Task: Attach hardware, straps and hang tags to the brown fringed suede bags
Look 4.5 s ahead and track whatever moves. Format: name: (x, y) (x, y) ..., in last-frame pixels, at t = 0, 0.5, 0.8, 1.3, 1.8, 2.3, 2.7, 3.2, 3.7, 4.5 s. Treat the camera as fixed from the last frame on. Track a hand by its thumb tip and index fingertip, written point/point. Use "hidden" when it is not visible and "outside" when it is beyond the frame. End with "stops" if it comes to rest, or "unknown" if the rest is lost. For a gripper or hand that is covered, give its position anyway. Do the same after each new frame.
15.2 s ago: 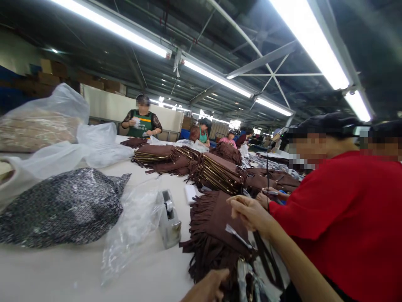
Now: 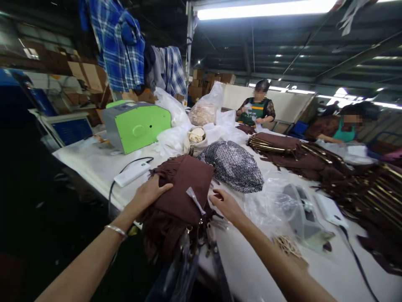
kraft hang tag with string: hidden hidden hidden outside outside outside (319, 296) outside outside hidden
left hand: (175, 184)/(169, 178) (172, 219)/(185, 211) (183, 215)/(190, 212) (213, 242)/(215, 237) (217, 236)/(217, 239) (290, 300)/outside (332, 285)/(339, 268) (305, 280)/(301, 296) (266, 285)/outside (212, 233)/(214, 233)
right hand: (206, 196)/(207, 196) (202, 223)/(198, 212) (215, 211)/(218, 205) (316, 273)/(311, 276) (311, 287)/(307, 282) (333, 278)/(338, 290) (335, 269)/(332, 267) (321, 276)/(305, 268) (292, 272)/(282, 278) (230, 249)/(224, 251)

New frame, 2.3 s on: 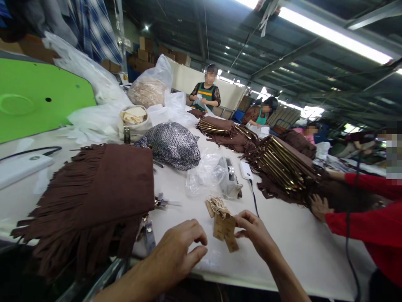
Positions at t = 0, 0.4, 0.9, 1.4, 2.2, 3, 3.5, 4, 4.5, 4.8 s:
brown fringed suede bag: (110, 186) (110, 186) (110, 186) (110, 186) (116, 184) (109, 175) (105, 176) (102, 177) (107, 179) (105, 179)
kraft hang tag with string: (230, 235) (221, 234) (200, 251) (167, 276) hidden hidden hidden hidden (112, 240) (107, 243)
left hand: (201, 248)/(206, 248) (230, 223)/(237, 209) (211, 229)/(208, 241) (182, 247)/(180, 269) (136, 220)/(139, 220) (107, 203)/(105, 199) (102, 203)/(104, 202) (104, 192)/(107, 202) (116, 211)/(116, 210) (114, 209)/(116, 208)
right hand: (234, 217)/(237, 223) (232, 212)/(233, 210) (220, 221)/(213, 219) (199, 228)/(193, 235) (155, 229)/(145, 234) (118, 212)/(113, 210) (105, 211)/(95, 219) (113, 204)/(116, 207) (123, 207)/(122, 207) (121, 210)/(108, 212)

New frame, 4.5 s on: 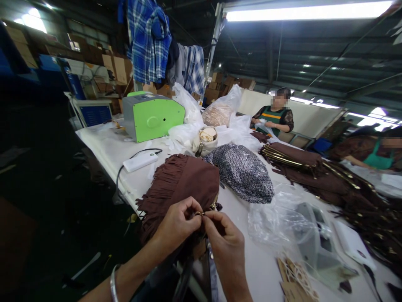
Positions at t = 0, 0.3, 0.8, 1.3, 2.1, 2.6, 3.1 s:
left hand: (200, 219)/(199, 217) (198, 216)/(198, 215) (201, 217)/(204, 225) (203, 223)/(206, 228) (199, 218)/(201, 218) (210, 224)/(210, 224) (218, 225)/(212, 230)
right hand: (206, 218)/(204, 217) (206, 222)/(198, 218) (208, 224)/(210, 227) (210, 230)/(213, 236) (210, 233)/(215, 235) (214, 231)/(210, 231) (214, 232)/(211, 233)

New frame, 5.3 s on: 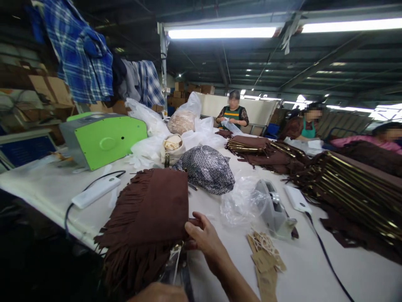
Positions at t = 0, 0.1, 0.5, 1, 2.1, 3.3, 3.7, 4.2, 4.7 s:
stack of brown fringed suede bags: (148, 220) (148, 220) (148, 220) (148, 220) (148, 220) (155, 209) (155, 206) stops
brown fringed suede bag: (157, 204) (158, 204) (155, 195) (157, 202) (215, 182) (217, 175) stops
kraft hang tag with string: hidden hidden hidden hidden (228, 237) (221, 213) stops
right hand: (190, 221)/(193, 213) (184, 222)/(189, 210) (170, 227)/(173, 208) (186, 196)/(178, 202) (225, 174)/(226, 176) (223, 180)/(225, 172) (204, 251)/(197, 238) outside (286, 235)/(276, 227)

